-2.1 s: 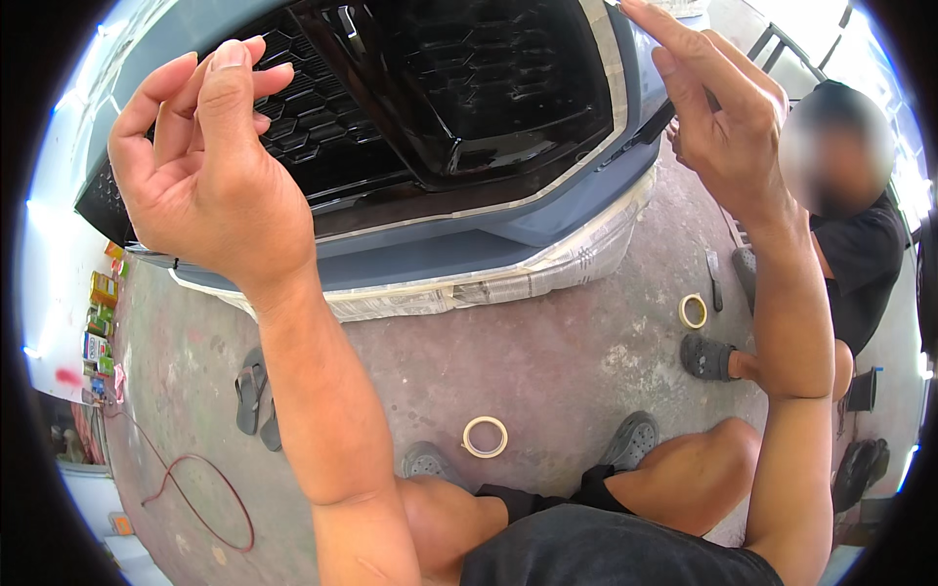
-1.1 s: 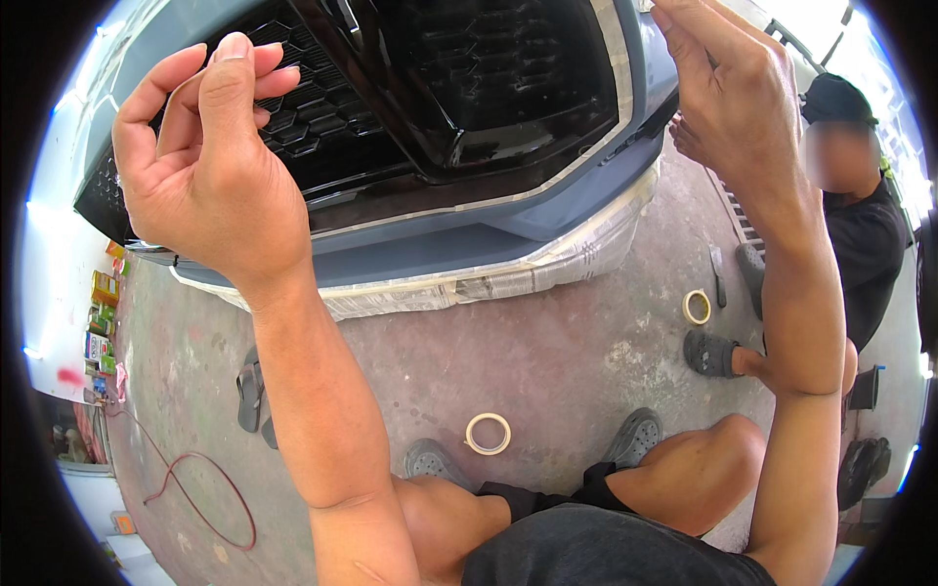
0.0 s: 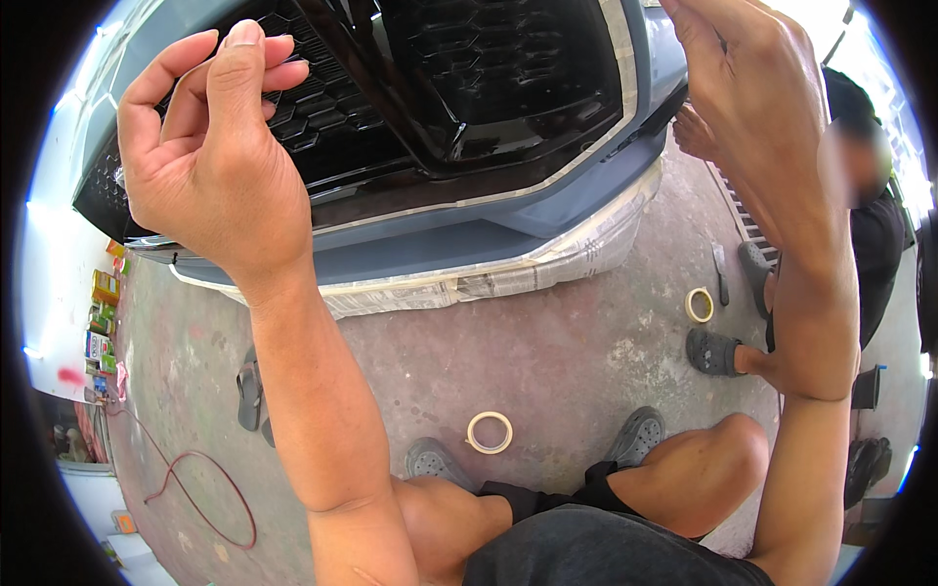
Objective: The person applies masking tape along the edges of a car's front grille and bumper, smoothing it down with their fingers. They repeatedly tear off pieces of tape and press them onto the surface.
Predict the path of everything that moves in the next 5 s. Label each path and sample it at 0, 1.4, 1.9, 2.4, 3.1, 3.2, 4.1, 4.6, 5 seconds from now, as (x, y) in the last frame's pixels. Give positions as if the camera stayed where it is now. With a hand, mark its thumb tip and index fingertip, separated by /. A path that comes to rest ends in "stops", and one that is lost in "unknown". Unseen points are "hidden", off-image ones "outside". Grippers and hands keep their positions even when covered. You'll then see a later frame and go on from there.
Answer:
metal tweezers: hidden outside outside outside (717, 15) (745, 24) (792, 118) (778, 110) (774, 110)
left hand: (247, 30)/(217, 33) (241, 35)/(222, 37) (251, 35)/(227, 40) (273, 31)/(247, 36) (368, 34)/outside (522, 46)/outside unknown
right hand: (654, 3)/outside outside outside (636, 6)/outside (726, 37)/outside (764, 61)/(744, 20) (799, 139)/(789, 113) (784, 129)/(772, 104) (780, 127)/(771, 99)

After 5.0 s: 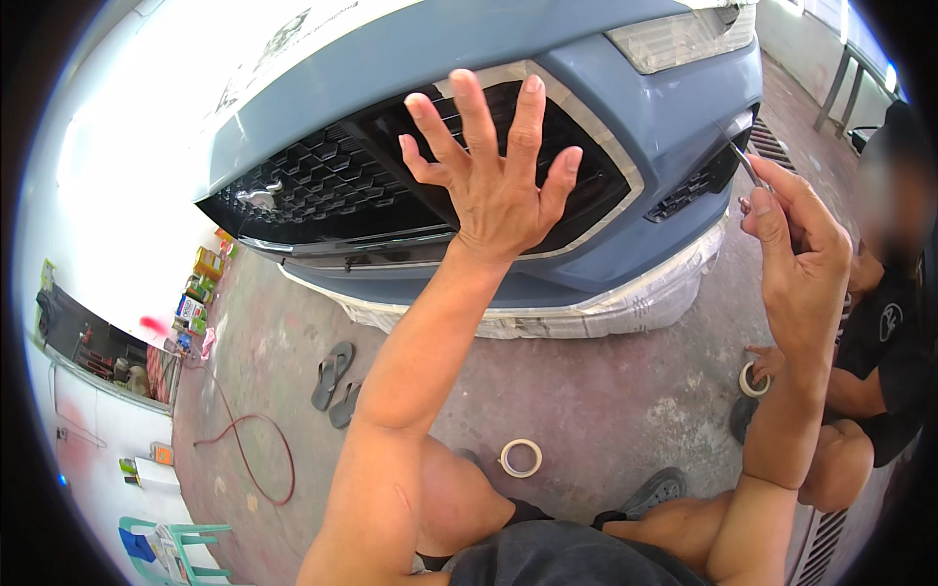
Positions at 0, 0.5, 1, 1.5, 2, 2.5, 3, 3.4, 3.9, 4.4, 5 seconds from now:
metal tweezers: (750, 170) (746, 172) (748, 172) (746, 179) (716, 181) (723, 180) (748, 167) (747, 166) (743, 170) (605, 152) (495, 82)
left hand: (571, 153)/(534, 83) (551, 126)/(511, 69) (533, 137)/(512, 73) (527, 134)/(513, 64) (478, 146)/(473, 85) (423, 161)/(404, 101) (495, 151)/(464, 83) (496, 127)/(448, 73) (520, 129)/(492, 71) (343, 165)/(252, 159) (262, 192)/(214, 205)
right hand: (755, 189)/(750, 157) (748, 189)/(744, 159) (747, 193)/(742, 163) (741, 192)/(738, 166) (727, 198)/(721, 168) (735, 198)/(731, 171) (760, 200)/(759, 159) (760, 200)/(759, 158) (759, 204)/(754, 165) (657, 168)/(634, 129) (529, 80)/(525, 79)

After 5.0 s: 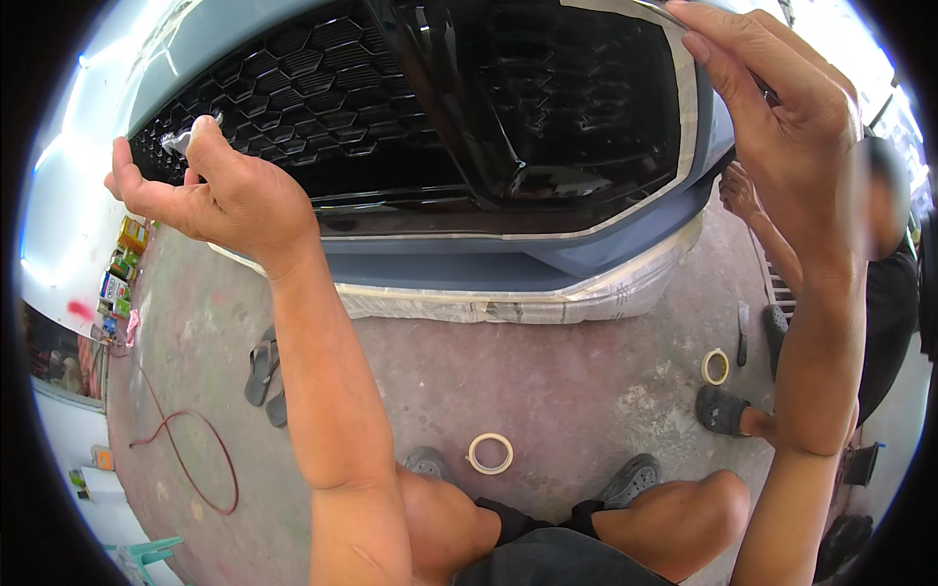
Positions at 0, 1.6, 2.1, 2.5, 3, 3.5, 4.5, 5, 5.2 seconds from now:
masking tape roll: (491, 453) (491, 453) (491, 453) (491, 453) (491, 453) (494, 443) (404, 358) (458, 363) (450, 368)
metal tweezers: (668, 15) (662, 251) (560, 390) (525, 408) stops
left hand: (199, 114)/(126, 139) (184, 134)/(136, 164) unknown
right hand: (695, 32)/(695, 29) (683, 268)/(673, 249) (572, 387)/(567, 387) (526, 395)/(519, 383) (503, 476)/(498, 474) (496, 477)/(493, 471) (443, 412)/(439, 393) (455, 392)/(463, 373) (444, 377)/(453, 363)

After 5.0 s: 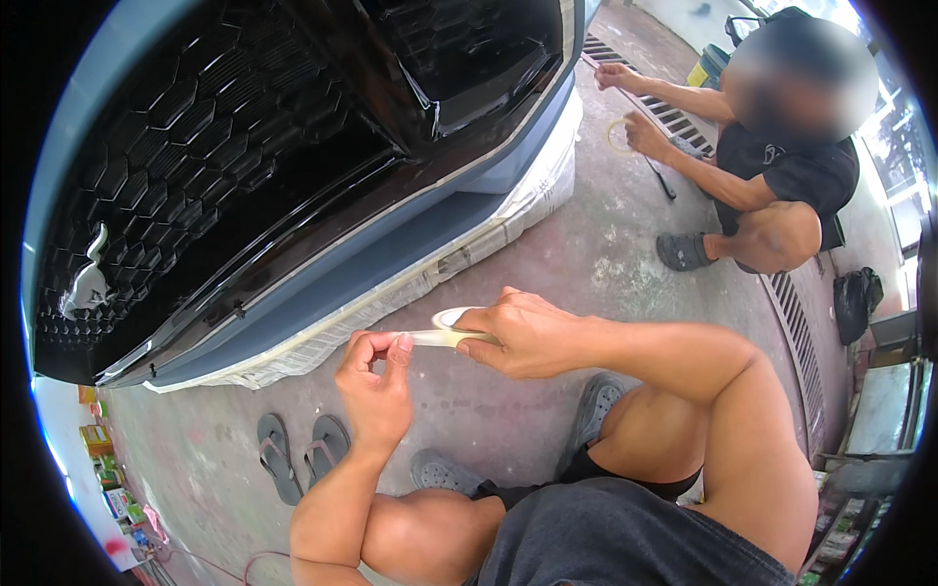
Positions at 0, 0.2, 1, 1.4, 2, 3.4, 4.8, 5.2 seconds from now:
masking tape roll: (460, 324) (456, 334) (422, 347) (406, 352) (473, 423) stops
short strip of masking tape: (424, 338) (413, 344) (372, 363) (268, 365) (309, 326) outside outside outside
left hand: (409, 340)/(404, 345) (391, 344)/(389, 351) (383, 357)/(353, 373) (302, 347)/(277, 359) (314, 342)/(285, 334) (309, 11)/(303, 12) outside/(218, 20) outside/(218, 21)
right hand: (473, 352)/(465, 333) (454, 347)/(450, 331) (405, 364)/(400, 367) (400, 397)/(401, 391) (422, 382)/(422, 372) outside outside outside

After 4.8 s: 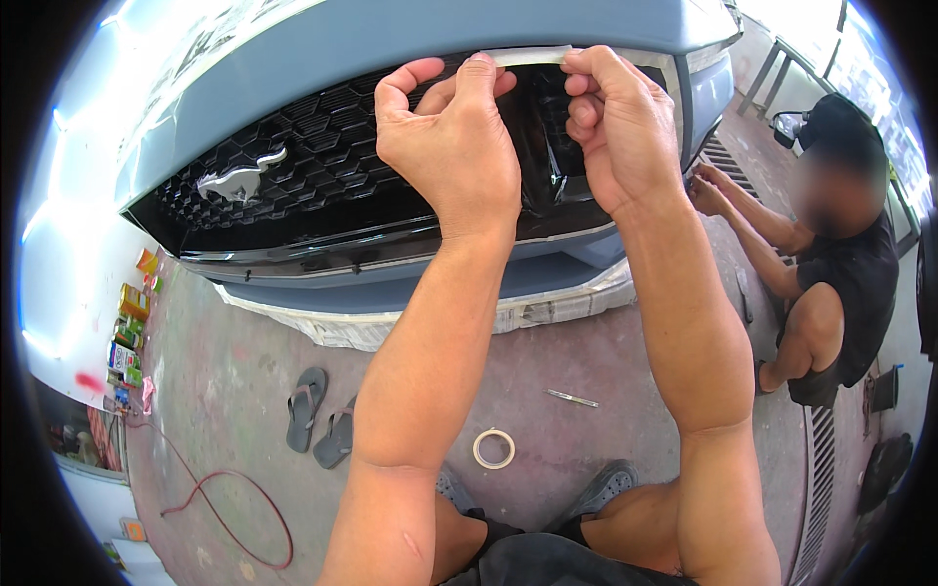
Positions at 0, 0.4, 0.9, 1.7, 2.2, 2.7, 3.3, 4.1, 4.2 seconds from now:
short strip of masking tape: (526, 56) (526, 55) (528, 55) (532, 57) (569, 55) (569, 55) (569, 53) (575, 53) (577, 52)
left hand: (484, 57)/(439, 63) (486, 57)/(439, 63) (484, 57)/(443, 64) (490, 60)/(445, 66) (532, 55)/(478, 58) (529, 56)/(483, 56) (534, 56)/(485, 57) (534, 53)/(493, 56) (534, 53)/(493, 56)
right hand: (573, 54)/(570, 65) (575, 55)/(564, 68) (581, 58)/(564, 67) (582, 60)/(576, 75) (617, 59)/(608, 70) (614, 56)/(606, 65) (613, 57)/(605, 64) (625, 54)/(617, 63) (631, 54)/(621, 62)

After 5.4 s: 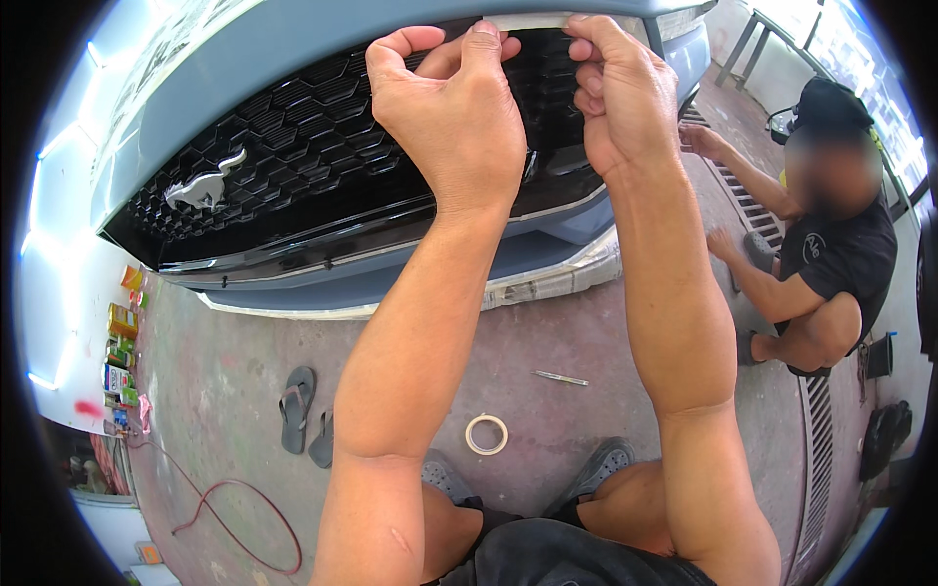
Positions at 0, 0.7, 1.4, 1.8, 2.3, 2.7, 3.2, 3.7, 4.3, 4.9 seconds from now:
metal tweezers: (561, 378) (561, 378) (561, 378) (547, 373) (546, 180) (562, 23) (539, 19) (568, 17) (598, 19) (661, 39)
left hand: (488, 23)/(442, 31) (500, 26)/(437, 30) (492, 502)/(512, 461) (481, 473)/(499, 429) (488, 483)/(508, 438) (495, 484)/(515, 441) (495, 484)/(515, 442) (495, 482)/(514, 439) (493, 478)/(514, 437) (498, 429)/(513, 388)
right hand: (573, 22)/(575, 44) (600, 33)/(583, 38) (575, 357)/(573, 350) (561, 384)/(560, 378) (620, 213)/(593, 187) (608, 51)/(589, 29) (597, 36)/(568, 13) (624, 42)/(597, 16) (667, 53)/(619, 20) (709, 81)/(684, 49)

